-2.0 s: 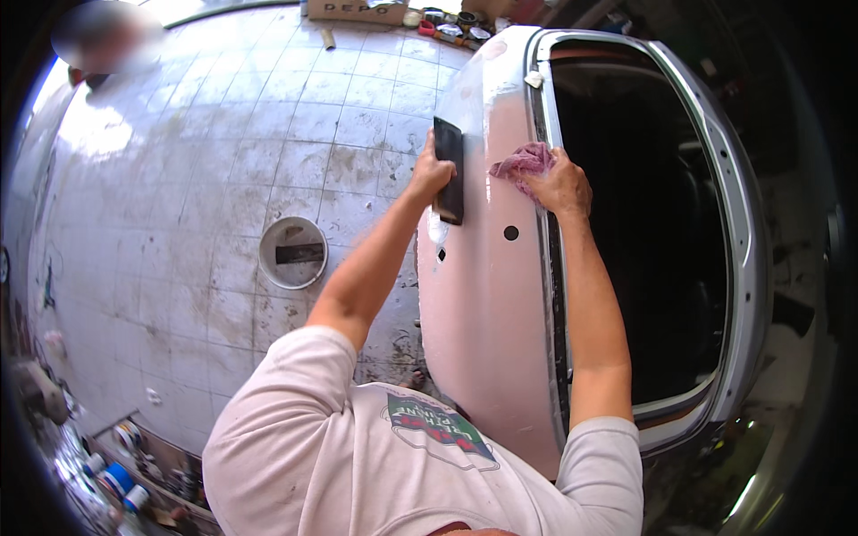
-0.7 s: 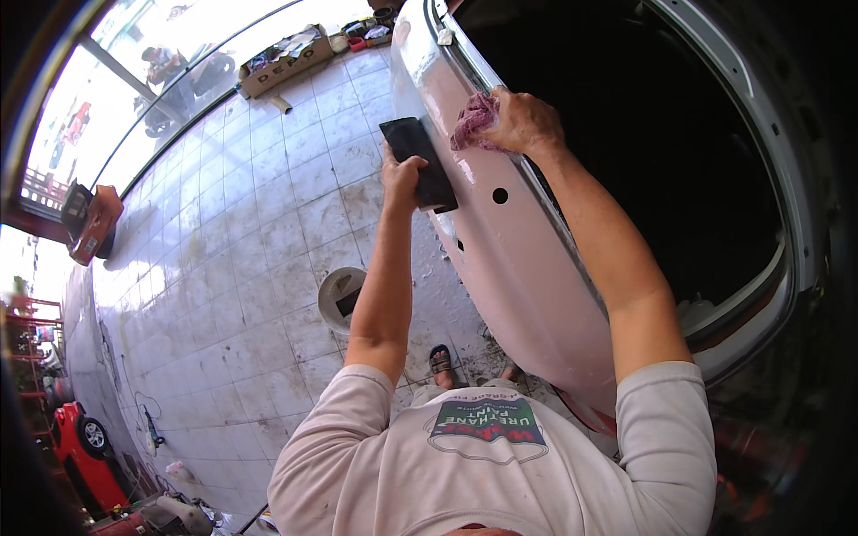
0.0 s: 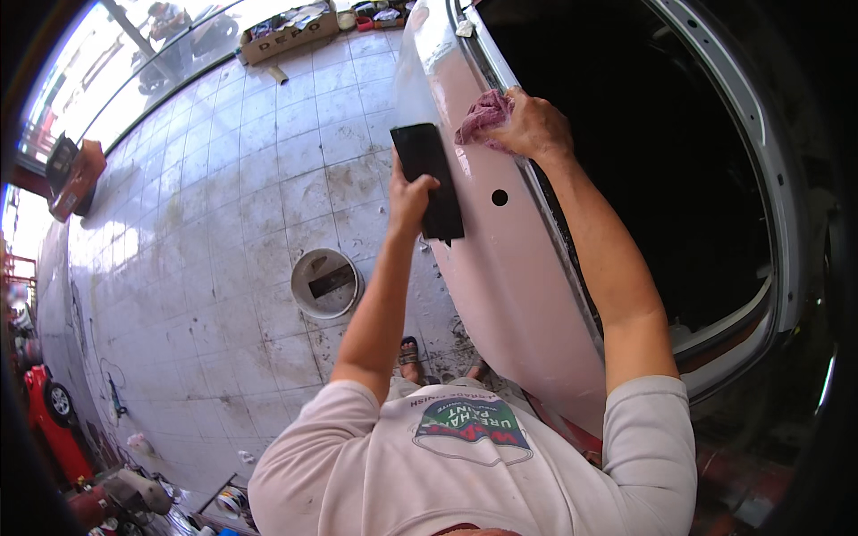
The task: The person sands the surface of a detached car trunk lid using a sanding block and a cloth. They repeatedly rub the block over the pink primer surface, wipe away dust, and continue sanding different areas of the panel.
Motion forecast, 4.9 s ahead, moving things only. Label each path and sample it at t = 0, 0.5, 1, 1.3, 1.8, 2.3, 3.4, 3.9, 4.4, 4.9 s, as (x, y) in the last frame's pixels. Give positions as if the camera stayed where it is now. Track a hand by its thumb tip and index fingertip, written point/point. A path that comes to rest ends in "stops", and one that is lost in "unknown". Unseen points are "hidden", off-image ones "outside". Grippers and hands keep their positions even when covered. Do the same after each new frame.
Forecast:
black and white sanding block: (428, 182) (444, 201) (438, 203) (477, 254) (467, 251) (450, 201) (472, 273) (470, 242) (469, 240) (445, 213)
pink cloth rag: (484, 118) (492, 114) (490, 111) (500, 116) (497, 117) (500, 113) (499, 148) (506, 151) (507, 152) (499, 150)
left hand: (431, 180)/(404, 140) (446, 208)/(406, 170) (448, 210)/(408, 178) (476, 255)/(429, 209) (465, 253)/(420, 209) (466, 200)/(432, 178) (471, 251)/(453, 228) (462, 211)/(448, 197) (461, 216)/(450, 202) (439, 193)/(429, 183)
right hand: (474, 133)/(508, 95) (479, 132)/(512, 101) (483, 127)/(514, 98) (487, 128)/(519, 101) (486, 128)/(518, 98) (488, 126)/(518, 97) (498, 165)/(519, 129) (502, 166)/(526, 129) (501, 164)/(517, 125) (495, 159)/(513, 125)

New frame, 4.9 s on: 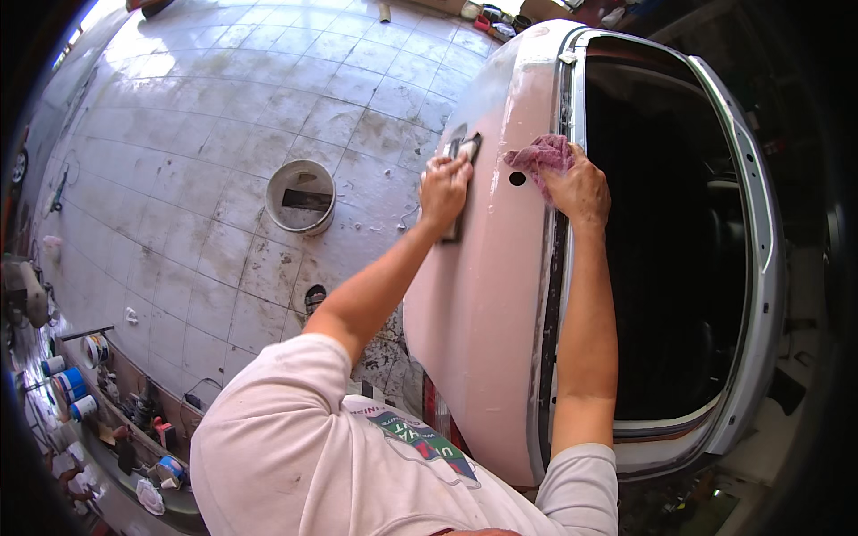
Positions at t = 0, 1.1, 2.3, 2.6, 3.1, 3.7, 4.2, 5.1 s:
black and white sanding block: (459, 186) (457, 210) (444, 195) (447, 181) (446, 176) (467, 211) (469, 250) (475, 220)
left hand: (466, 165)/(462, 154) (462, 186)/(459, 169) (462, 179)/(456, 162) (459, 158)/(457, 147) (458, 154)/(455, 141) (480, 190)/(474, 174) (477, 234)/(476, 207) (485, 209)/(479, 185)
right hand: (535, 161)/(564, 149) (529, 165)/(555, 151) (527, 162)/(557, 150) (526, 158)/(557, 143) (525, 155)/(557, 140) (536, 165)/(567, 151) (541, 170)/(569, 156) (546, 173)/(574, 156)

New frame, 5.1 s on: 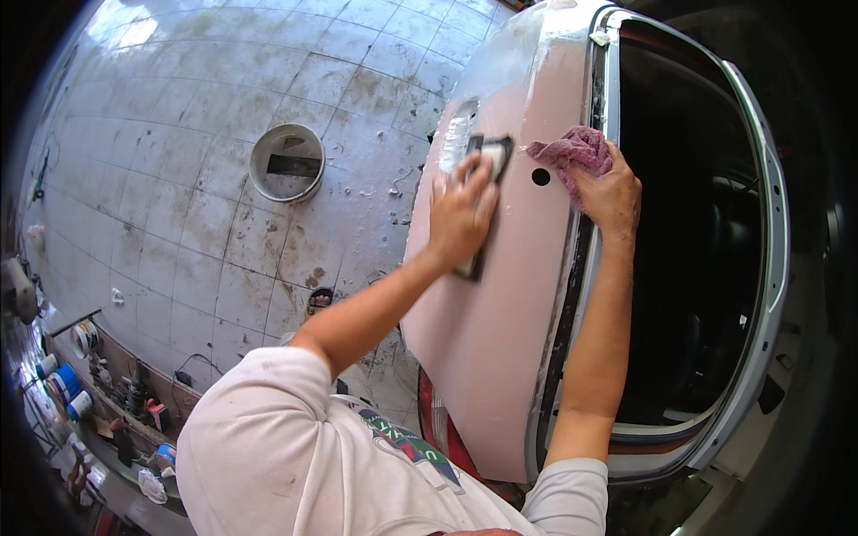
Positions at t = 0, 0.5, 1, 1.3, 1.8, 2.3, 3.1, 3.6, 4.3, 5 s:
black and white sanding block: (480, 204) (468, 299) (454, 330) (440, 293) (450, 321) (447, 332) (438, 182) (446, 213) (444, 163) (434, 214)
pink cloth rag: (574, 154) (586, 161) (556, 259) (554, 251) (580, 225) (610, 171) (602, 182) (603, 197) (601, 185) (620, 213)
left hand: (493, 192)/(486, 163) (483, 274)/(476, 240) (467, 313)/(459, 282) (451, 278)/(439, 252) (468, 323)/(455, 290) (461, 336)/(456, 305) (446, 166)/(442, 149) (456, 213)/(453, 188) (455, 153)/(449, 133) (445, 208)/(444, 186)
right hand: (566, 160)/(596, 142) (573, 168)/(596, 148) (545, 273)/(583, 242) (541, 265)/(584, 232) (559, 239)/(598, 205) (593, 178)/(615, 153) (586, 190)/(604, 159) (586, 203)/(607, 173) (582, 194)/(606, 162) (600, 225)/(625, 187)

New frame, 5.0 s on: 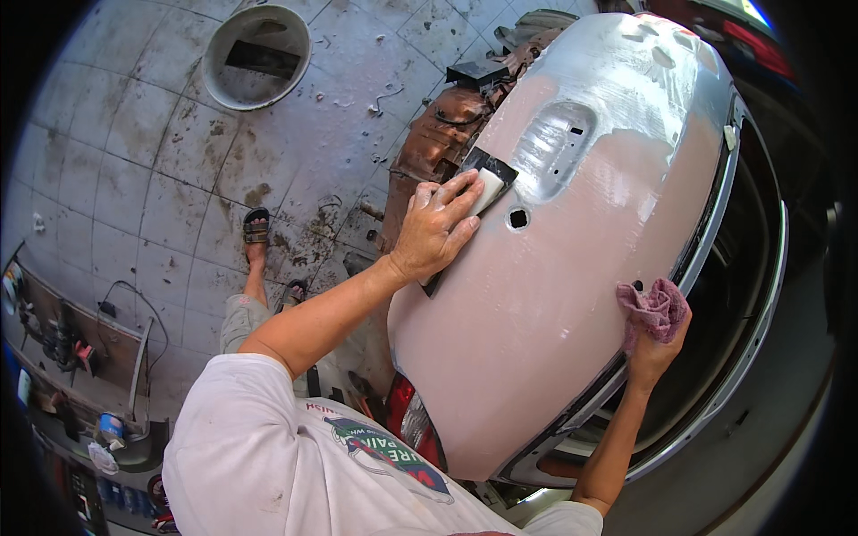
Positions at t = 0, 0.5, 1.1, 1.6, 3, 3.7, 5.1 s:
black and white sanding block: (461, 216) (460, 227) (456, 217) (481, 181) (466, 169) (442, 223) (442, 250)
pink cloth rag: (653, 310) (655, 322) (664, 336) (666, 330) (675, 301) (668, 270) (669, 297)
left hand: (478, 214)/(485, 181) (470, 246)/(477, 205) (467, 234)/(472, 195) (496, 190)/(495, 150) (489, 161)/(485, 128) (462, 221)/(460, 180) (459, 254)/(456, 214)
right hand: (630, 309)/(668, 287) (634, 319)/(670, 297) (641, 333)/(677, 315) (649, 327)/(679, 309) (662, 299)/(685, 277) (656, 270)/(677, 247) (656, 293)/(681, 271)

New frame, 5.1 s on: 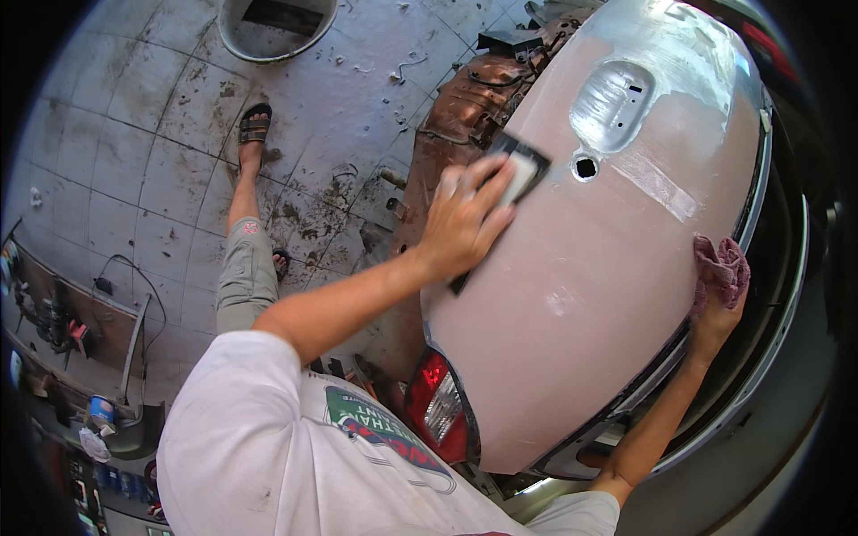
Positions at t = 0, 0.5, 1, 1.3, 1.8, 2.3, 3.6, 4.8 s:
black and white sanding block: (491, 208) (549, 93) (547, 61) (476, 233) (496, 187) (528, 119) (493, 190) (317, 55)
pink cloth rag: (720, 272) (725, 265) (729, 263) (723, 275) (722, 270) (724, 267) (722, 274) (687, 228)
left hand: (510, 213)/(508, 168) (576, 82)/(570, 59) (570, 59)/(572, 34) (494, 232)/(494, 186) (506, 204)/(518, 160) (542, 120)/(549, 88) (507, 194)/(512, 152) outside
right hand: (709, 267)/(730, 247) (720, 268)/(721, 245) (726, 267)/(717, 252) (721, 278)/(720, 257) (718, 272)/(719, 251) (720, 271)/(716, 253) (714, 277)/(723, 255) (676, 227)/(720, 217)

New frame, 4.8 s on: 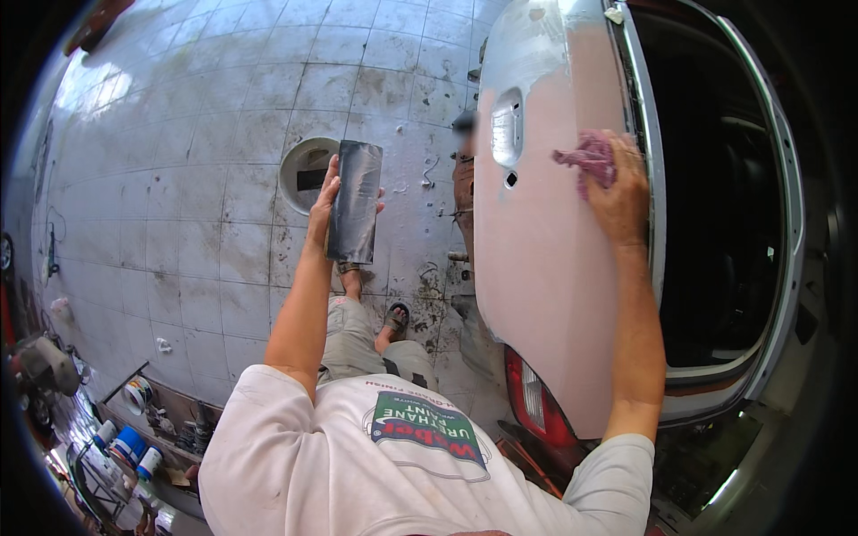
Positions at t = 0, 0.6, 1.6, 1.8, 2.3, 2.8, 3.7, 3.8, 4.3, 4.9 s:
black and white sanding block: (355, 202) (375, 270) (332, 229) (310, 215) (311, 189) (319, 128) (240, 330) (250, 361) (298, 426) (338, 455)
pink cloth rag: (591, 159) (385, 266) hidden hidden (315, 193) (355, 144) (566, 152) (570, 196) (586, 326) (632, 305)
left hand: (336, 178)/(348, 160) (355, 260)/(377, 220) (332, 234)/(335, 233) (324, 215)/(323, 213) (307, 192)/(316, 178) (328, 136)/(331, 86) (238, 331)/(212, 298) (246, 363)/(217, 334) (297, 428)/(265, 401) (340, 457)/(316, 430)
right hand: (587, 165)/(605, 131) (522, 287)/(534, 231) unknown

